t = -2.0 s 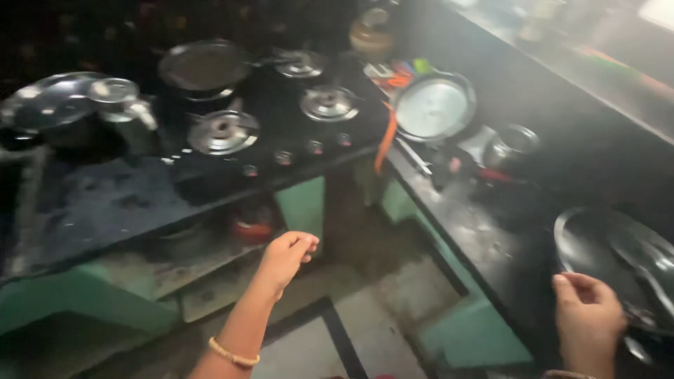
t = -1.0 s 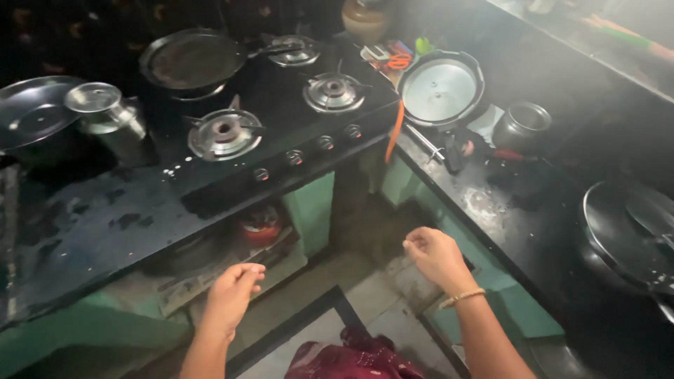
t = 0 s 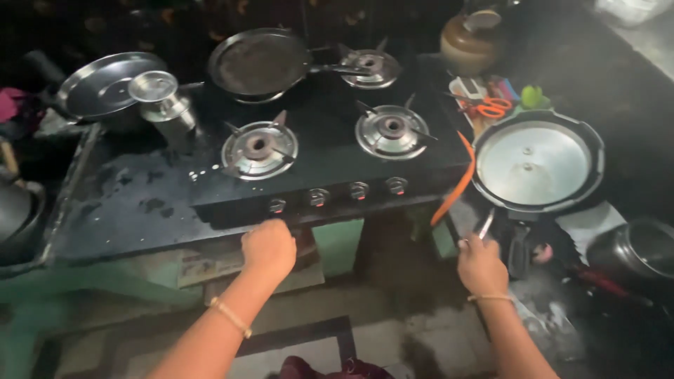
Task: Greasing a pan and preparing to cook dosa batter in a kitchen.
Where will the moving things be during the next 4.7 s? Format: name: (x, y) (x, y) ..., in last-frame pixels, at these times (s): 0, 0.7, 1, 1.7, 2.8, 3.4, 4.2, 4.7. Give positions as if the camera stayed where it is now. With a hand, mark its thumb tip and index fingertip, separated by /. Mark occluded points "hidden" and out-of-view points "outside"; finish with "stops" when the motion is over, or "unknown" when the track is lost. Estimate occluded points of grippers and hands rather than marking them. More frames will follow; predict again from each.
steel gas lighter: (483, 231) (311, 183) (248, 176) (245, 172) (230, 182) (227, 181) (488, 244) (426, 227)
left hand: (294, 240)/(280, 235) (282, 246)/(286, 237) (291, 224)/(294, 216) (294, 219)/(294, 230) (298, 227)/(298, 227) (298, 226)/(297, 226) (269, 202)/(265, 224) (164, 187)/(163, 187)
right hand: (462, 248)/(471, 232) (329, 219)/(329, 196) (256, 209)/(258, 195) (254, 194)/(256, 187) (238, 211)/(243, 197) (246, 209)/(249, 192) (479, 277)/(484, 256) (371, 153)/(376, 139)

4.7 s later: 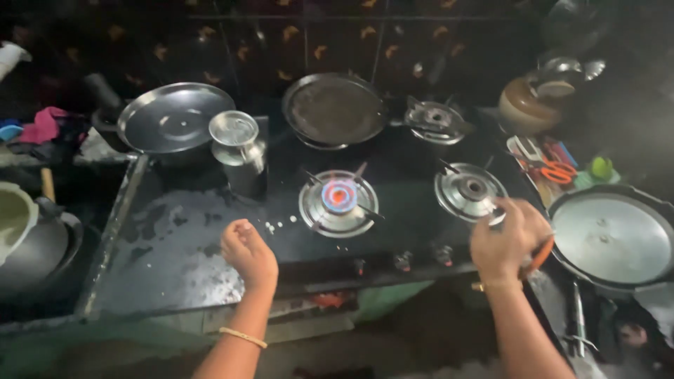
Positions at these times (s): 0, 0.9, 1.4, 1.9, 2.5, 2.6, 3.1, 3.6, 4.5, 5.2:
flat black dosa pan: (335, 108) (335, 108) (355, 175) (344, 192) (346, 197) stops
round steel plate lid: (176, 118) (176, 118) (176, 118) (176, 118) (176, 118) (176, 118) (176, 118) (176, 118) (150, 95) (45, 97)
left hand: (248, 224)/(243, 222) (263, 210)/(251, 213) (251, 213)/(247, 218) (217, 253)/(225, 253) (179, 283)/(192, 287) (178, 281)/(190, 283) (165, 242)/(174, 244) (137, 189)/(140, 190) (89, 129)/(111, 142) (7, 144)/(13, 151)
right hand: (485, 214)/(495, 201) (403, 150)/(420, 142) (452, 217)/(463, 206) (442, 234)/(450, 212) (387, 219)/(391, 214) (381, 224)/(383, 218) (332, 206)/(335, 202) (218, 212)/(223, 206) (174, 187)/(176, 189) (181, 178)/(177, 187)

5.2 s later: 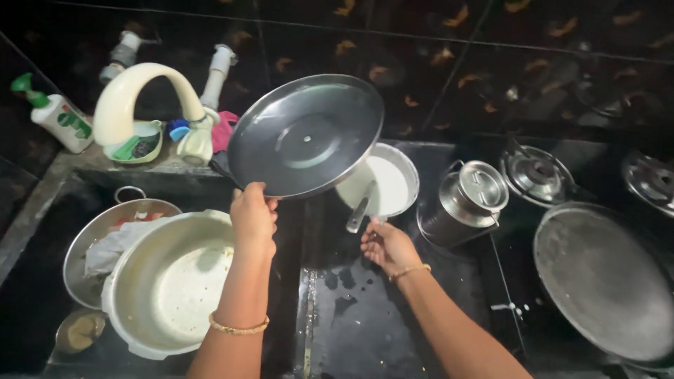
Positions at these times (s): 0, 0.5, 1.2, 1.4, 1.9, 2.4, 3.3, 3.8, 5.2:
round steel plate lid: (305, 137) (334, 185) (391, 249) (367, 230) (374, 179) (375, 173) (379, 190) stops
steel batter pot: (379, 182) (401, 271) (432, 333) (433, 328) (425, 317) (434, 323) (429, 335) (421, 326) (420, 321)
steel ladle: (360, 208) (360, 208) (360, 208) (360, 208) (360, 208) (360, 208) (446, 341) (450, 309) (431, 316)
left hand: (259, 183)/(263, 191) (285, 235)/(300, 248) (330, 287)/(343, 301) (327, 274)/(337, 272) (348, 215)/(351, 207) (356, 204)/(355, 213) (368, 322)/(379, 308) (356, 318)/(363, 307) (357, 315)/(359, 304)
right hand: (376, 221)/(371, 230) (432, 326)/(427, 340) outside outside (501, 360)/outside (495, 373)/outside outside outside/(527, 372) (484, 376)/(480, 357)

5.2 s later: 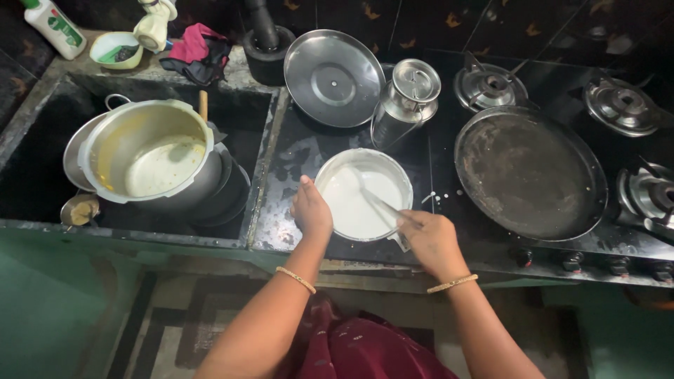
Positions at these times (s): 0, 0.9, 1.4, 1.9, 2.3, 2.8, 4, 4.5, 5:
steel ladle: (385, 206) (401, 190) (381, 230) (412, 182) (406, 194) (373, 223) (386, 228) (418, 191) (401, 209)
right hand: (400, 220)/(403, 212) (436, 222)/(433, 208) (413, 232)/(411, 233) (463, 224)/(461, 209) (434, 221)/(433, 208) (406, 231)/(399, 233) (427, 239)/(420, 241) (459, 233)/(460, 220) (433, 223)/(428, 224)

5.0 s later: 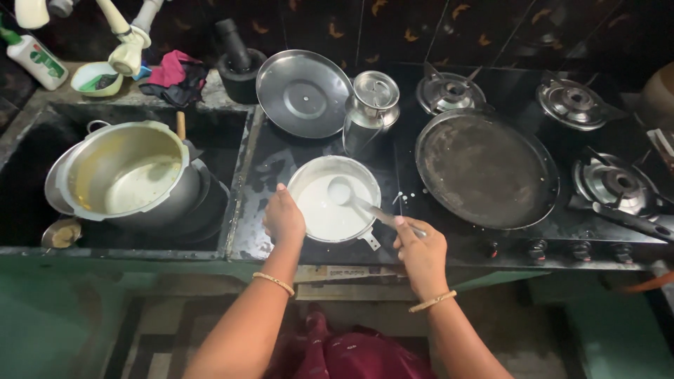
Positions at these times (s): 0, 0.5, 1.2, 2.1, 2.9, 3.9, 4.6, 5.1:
black stove knob: (493, 249) (493, 249) (493, 249) (493, 249) (493, 249) (493, 249) (493, 249) (477, 254)
steel batter pot: (334, 199) (333, 200) (332, 199) (334, 200) (329, 202) (323, 203) (317, 205) (313, 202)
steel ladle: (374, 212) (353, 212) (347, 219) stops
left hand: (281, 187)/(287, 193) (282, 188)/(286, 194) (284, 192)/(285, 194) (284, 192)/(286, 199) (280, 194)/(281, 198) (277, 195)/(277, 199) (271, 200)/(271, 205) (267, 198)/(268, 204)
right hand: (398, 221)/(395, 223) (369, 235)/(374, 233) (374, 232)/(375, 253) (374, 232)/(378, 255) (371, 236)/(369, 256) (369, 236)/(365, 251) (361, 238)/(363, 257) (473, 250)/(481, 265)

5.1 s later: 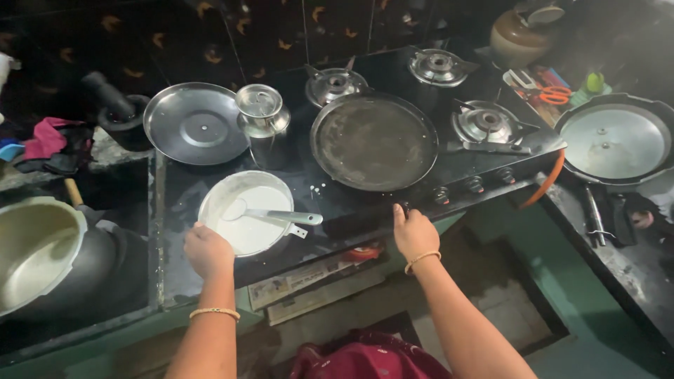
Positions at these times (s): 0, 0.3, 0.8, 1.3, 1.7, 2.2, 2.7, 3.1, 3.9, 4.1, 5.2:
steel ladle: (273, 215) (273, 215) (273, 215) (273, 215) (262, 221) (252, 221) (265, 215) (258, 235) (268, 236) (264, 245) (268, 193)
right hand: (400, 206)/(411, 216) (401, 208)/(408, 221) (402, 208)/(407, 221) (338, 213)/(350, 217) (301, 211)/(311, 230) (292, 223)/(296, 220) (292, 221)/(296, 215) (298, 227)/(298, 228) (299, 229)/(299, 230) (298, 233)/(294, 238) (318, 208)/(317, 201)

